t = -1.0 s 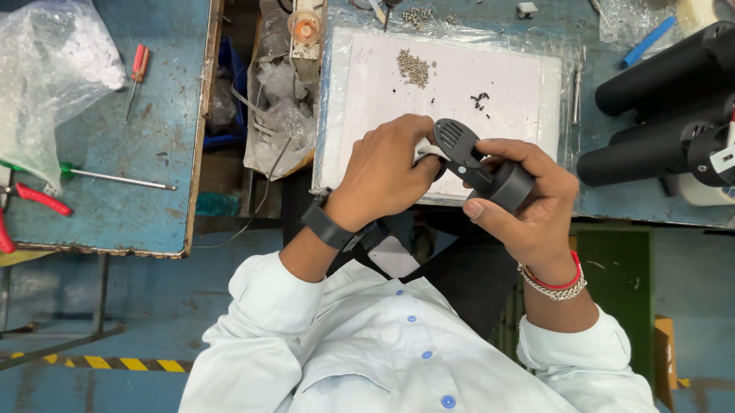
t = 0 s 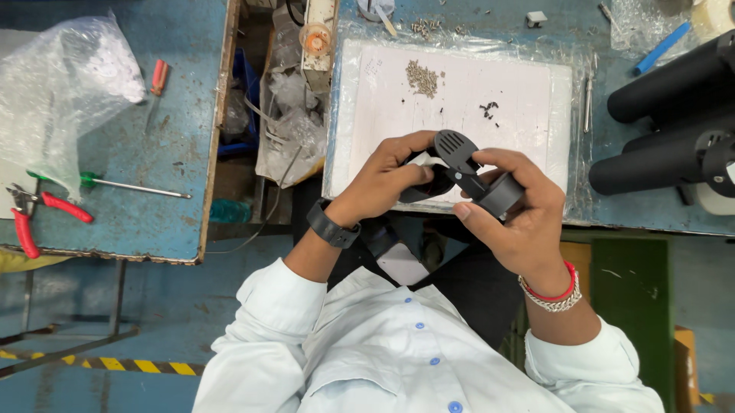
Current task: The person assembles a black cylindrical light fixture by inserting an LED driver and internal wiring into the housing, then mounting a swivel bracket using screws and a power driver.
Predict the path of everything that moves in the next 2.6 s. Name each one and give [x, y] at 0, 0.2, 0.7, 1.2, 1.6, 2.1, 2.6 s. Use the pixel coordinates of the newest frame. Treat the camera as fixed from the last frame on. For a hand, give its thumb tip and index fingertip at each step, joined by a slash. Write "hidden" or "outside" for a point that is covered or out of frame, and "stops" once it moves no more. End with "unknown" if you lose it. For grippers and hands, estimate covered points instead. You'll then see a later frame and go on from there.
black swivel bracket with vented cap: [474, 180] [467, 181] [430, 187] [423, 191] [425, 194] stops
black cylindrical fixture housing: [426, 181] [423, 179] [403, 183] [409, 183] [413, 183] stops
left hand: [429, 173]/[453, 144] [425, 174]/[452, 133] [399, 155]/[442, 134] [404, 143]/[441, 138] [411, 147]/[442, 137] [415, 152]/[444, 149] [421, 156]/[444, 146]
right hand: [457, 204]/[475, 156] [455, 205]/[473, 154] [397, 227]/[432, 164] [384, 229]/[423, 160] [385, 229]/[427, 159] [393, 226]/[430, 167] [395, 229]/[431, 167]

